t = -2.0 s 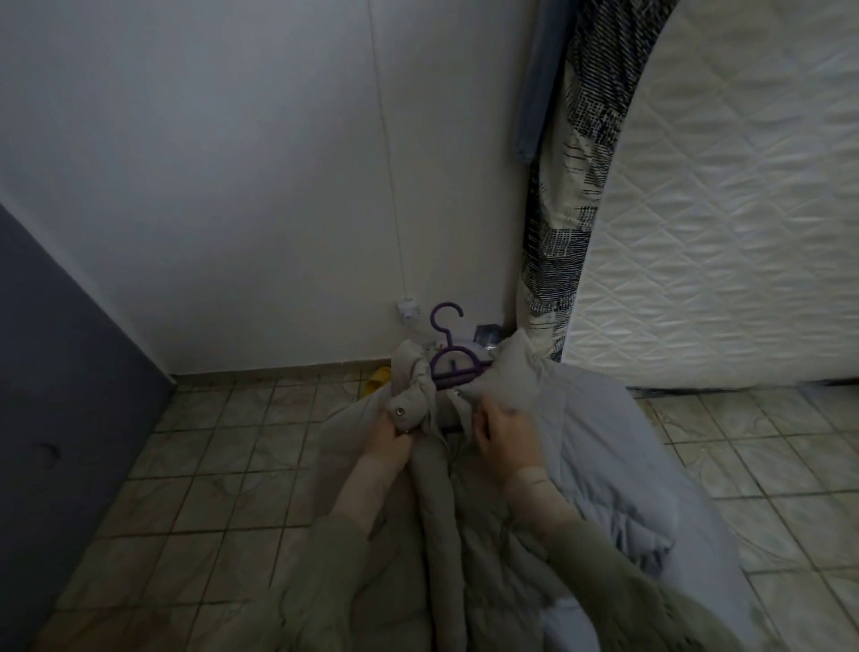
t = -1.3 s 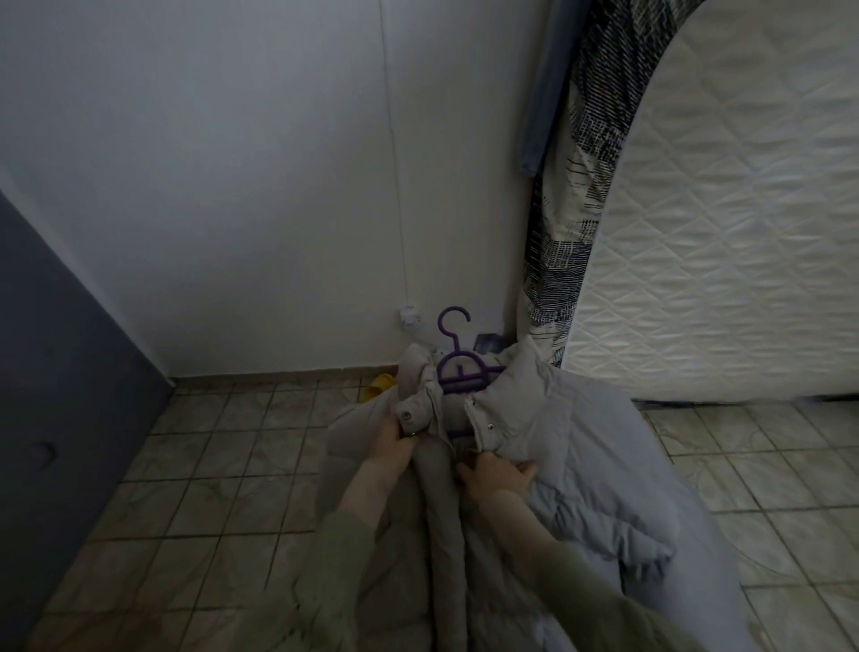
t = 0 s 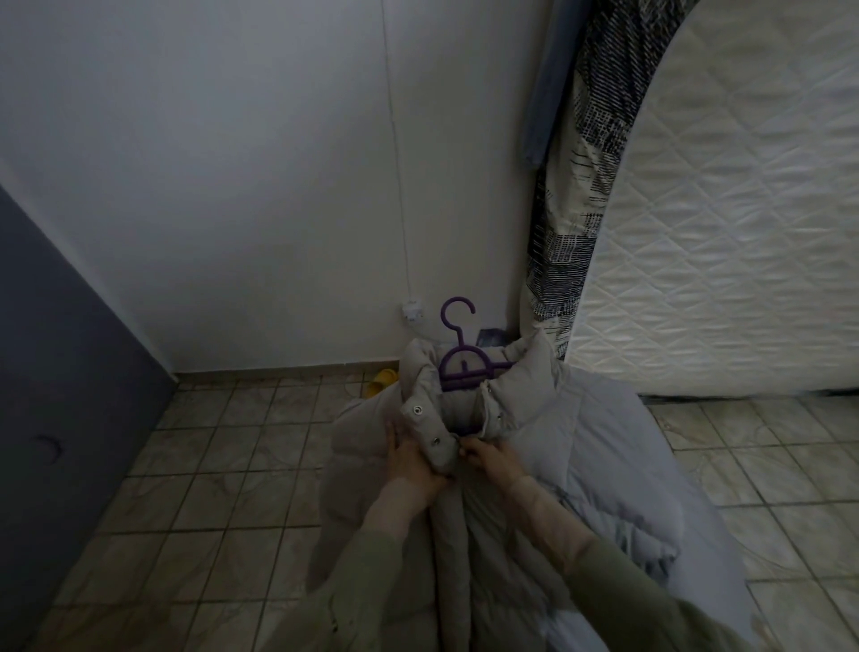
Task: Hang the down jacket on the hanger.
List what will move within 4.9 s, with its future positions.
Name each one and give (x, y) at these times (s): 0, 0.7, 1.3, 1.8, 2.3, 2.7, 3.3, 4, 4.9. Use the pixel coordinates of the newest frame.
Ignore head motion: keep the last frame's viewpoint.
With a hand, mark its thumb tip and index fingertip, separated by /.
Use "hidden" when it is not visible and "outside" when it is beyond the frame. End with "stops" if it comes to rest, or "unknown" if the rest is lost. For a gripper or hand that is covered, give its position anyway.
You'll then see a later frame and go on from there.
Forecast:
gray down jacket: (463, 524) (469, 518) (468, 523) (470, 524) (473, 524) (477, 525) (480, 525) (483, 522) (482, 518)
left hand: (461, 457)/(446, 415) (469, 452)/(448, 448) (454, 423)/(437, 410) (465, 436)/(453, 421) (467, 433)/(450, 377) (466, 459)/(476, 437) (500, 409)/(497, 395) (498, 413)/(486, 377) (492, 420)/(492, 381)
right hand: (458, 446)/(458, 457) (470, 375)/(470, 401) (492, 418)/(495, 403) (499, 397)/(496, 389) (506, 408)/(506, 408) (504, 411)/(501, 413) (505, 408)/(506, 408) (504, 413)/(501, 411) (503, 411)/(502, 417)

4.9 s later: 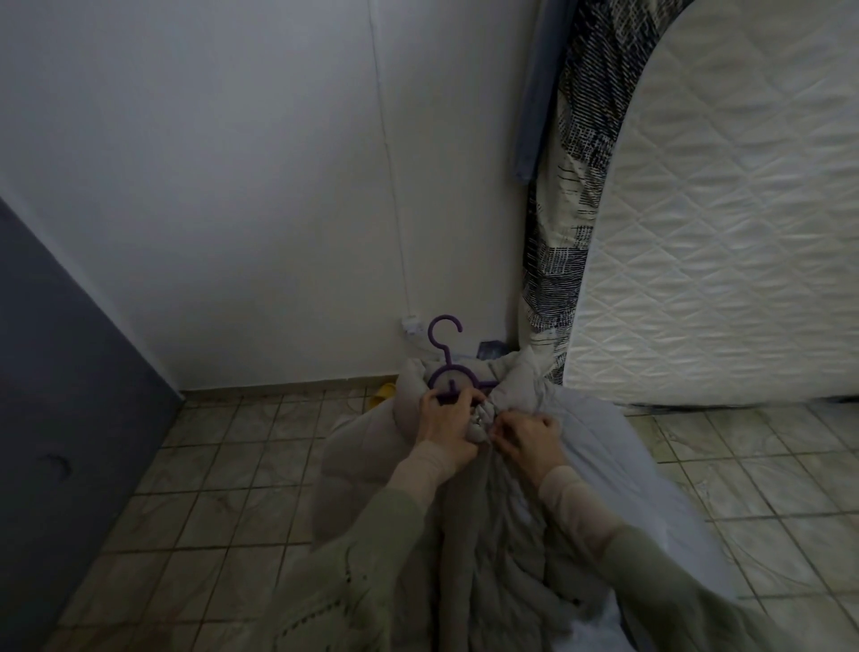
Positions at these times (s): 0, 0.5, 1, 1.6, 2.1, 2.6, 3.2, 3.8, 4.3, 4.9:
gray down jacket: (467, 531) (468, 530) (467, 533) (462, 534) (462, 535) (463, 534) (461, 530) (461, 518) (461, 526) (468, 551)
purple plastic hanger: (451, 372) (451, 372) (451, 372) (451, 372) (451, 372) (451, 372) (451, 372) (450, 378) (455, 383) (499, 399)
left hand: (477, 433)/(477, 394) (490, 444)/(475, 397) (462, 416)/(462, 408) (456, 413)/(457, 409) (466, 423)/(461, 412) (468, 420)/(465, 416) (443, 400)/(432, 391) (403, 389)/(392, 372) (397, 410)/(386, 396) (380, 440)/(381, 418)
right hand: (487, 424)/(488, 430) (491, 427)/(488, 425) (464, 433)/(468, 412) (473, 427)/(471, 424) (458, 420)/(476, 392) (460, 416)/(480, 411) (478, 412)/(481, 384) (470, 388)/(482, 376) (473, 379)/(470, 371) (510, 398)/(518, 390)

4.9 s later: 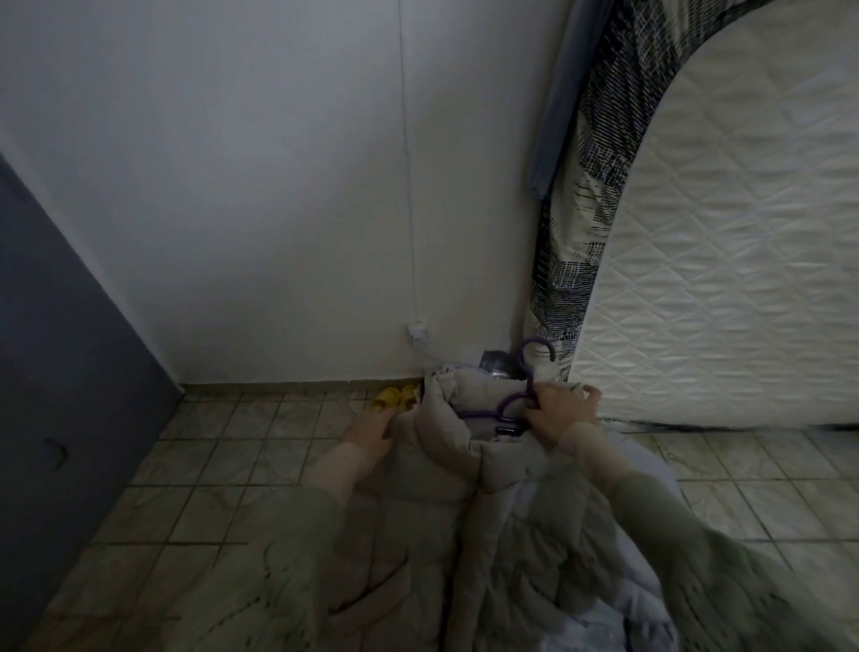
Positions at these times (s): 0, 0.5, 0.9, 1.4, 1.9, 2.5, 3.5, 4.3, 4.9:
gray down jacket: (481, 551) (480, 574) (482, 578) (510, 560) (502, 555) (489, 543) (433, 513) (393, 497) (413, 505)
purple plastic hanger: (517, 403) (503, 420) (518, 393) (560, 353) (498, 316) (479, 238) (373, 244) (330, 200) (377, 238)
left hand: (397, 438)/(397, 417) (389, 455)/(384, 446) (397, 452)/(380, 421) (395, 413)/(378, 398) (440, 353)/(418, 323) (413, 274)/(390, 279) (284, 259)/(288, 274) (229, 185)/(227, 236) (289, 230)/(276, 270)
right hand: (527, 403)/(534, 396) (502, 398)/(513, 402) (521, 372)/(523, 387) (575, 324)/(575, 340) (518, 267)/(519, 292) (559, 282)/(569, 240) (620, 265)/(605, 268) (586, 368)/(602, 347) (560, 350)/(591, 304)

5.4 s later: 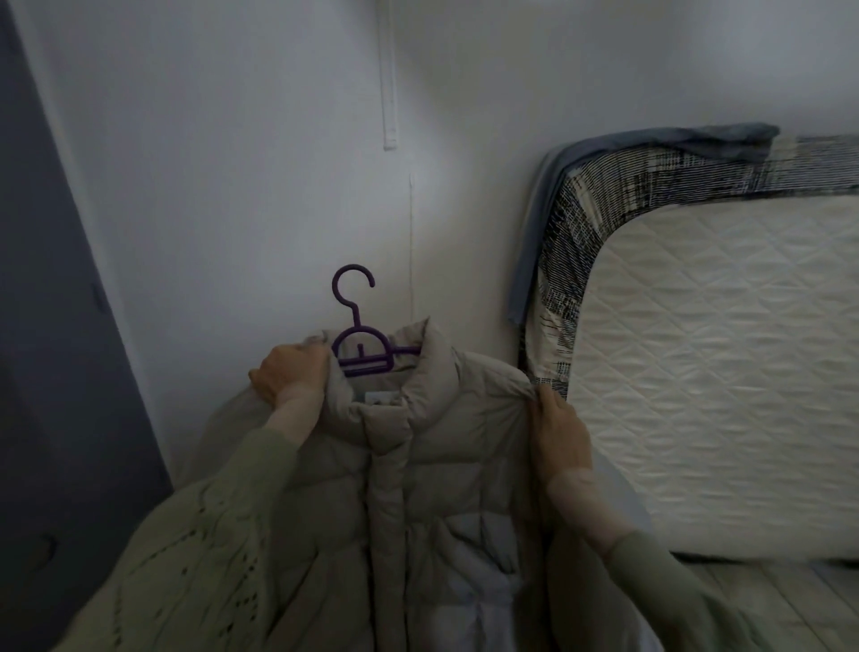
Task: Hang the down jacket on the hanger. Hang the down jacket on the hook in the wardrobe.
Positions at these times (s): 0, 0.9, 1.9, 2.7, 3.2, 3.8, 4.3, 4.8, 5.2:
gray down jacket: (392, 531) (425, 543) (309, 612) hidden hidden hidden hidden hidden hidden
purple plastic hanger: (360, 339) (412, 352) (261, 370) hidden hidden hidden hidden hidden hidden
left hand: (311, 335)/(300, 357) (362, 346)/(353, 362) (239, 376)/(211, 410) unknown
right hand: (531, 397)/(534, 401) (502, 358)/(503, 373) (274, 367)/(319, 350) unknown

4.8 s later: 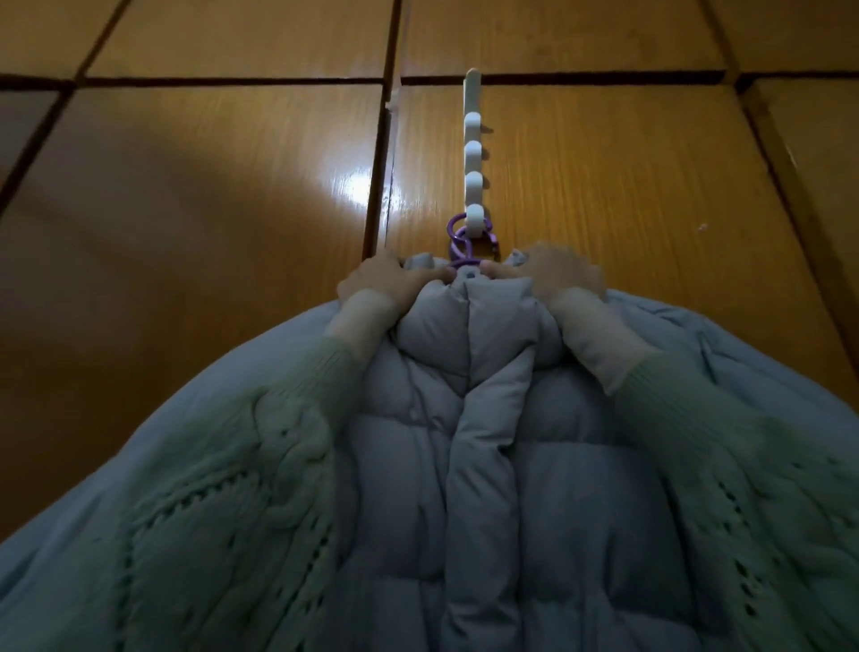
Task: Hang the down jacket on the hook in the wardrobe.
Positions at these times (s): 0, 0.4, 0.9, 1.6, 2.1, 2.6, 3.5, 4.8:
gray down jacket: (481, 518) (473, 576) outside outside outside outside outside outside
purple plastic hanger: (467, 261) (475, 281) stops
left hand: (452, 268)/(407, 272) (444, 275)/(402, 299) (406, 510)/(379, 439) outside outside outside outside outside
right hand: (478, 260)/(516, 276) (514, 265)/(538, 286) (541, 529)/(564, 461) outside outside outside outside outside

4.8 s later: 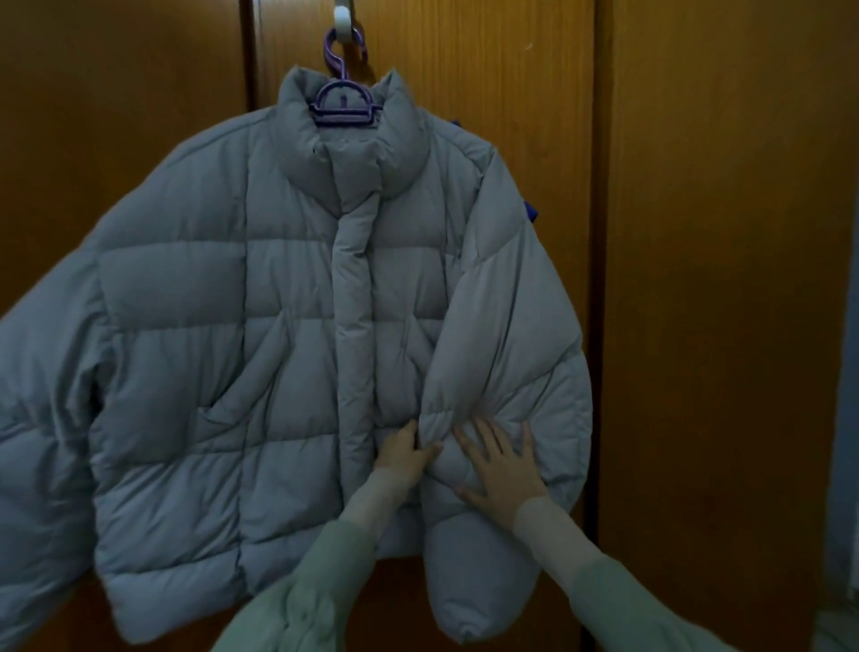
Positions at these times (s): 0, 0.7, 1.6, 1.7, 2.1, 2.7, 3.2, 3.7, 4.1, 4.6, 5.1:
gray down jacket: (353, 336) (344, 336) (312, 344) (338, 341) (371, 331) (384, 330) (382, 331) (369, 331) (365, 337) stops
left hand: (440, 441)/(428, 422) (174, 431)/(176, 411) outside (23, 484)/(27, 434) (205, 495)/(229, 430) (217, 483)/(238, 436) (250, 488)/(231, 400) (251, 504)/(220, 428) (280, 540)/(267, 473) outside/(349, 593) outside
right hand: (454, 490)/(463, 432) (312, 445)/(311, 441) (139, 471)/(151, 423) (130, 438)/(160, 425) (206, 426)/(257, 389) (290, 447)/(287, 417) (460, 435)/(506, 366) (475, 478)/(483, 411) (453, 520)/(450, 475) outside/(406, 623) outside

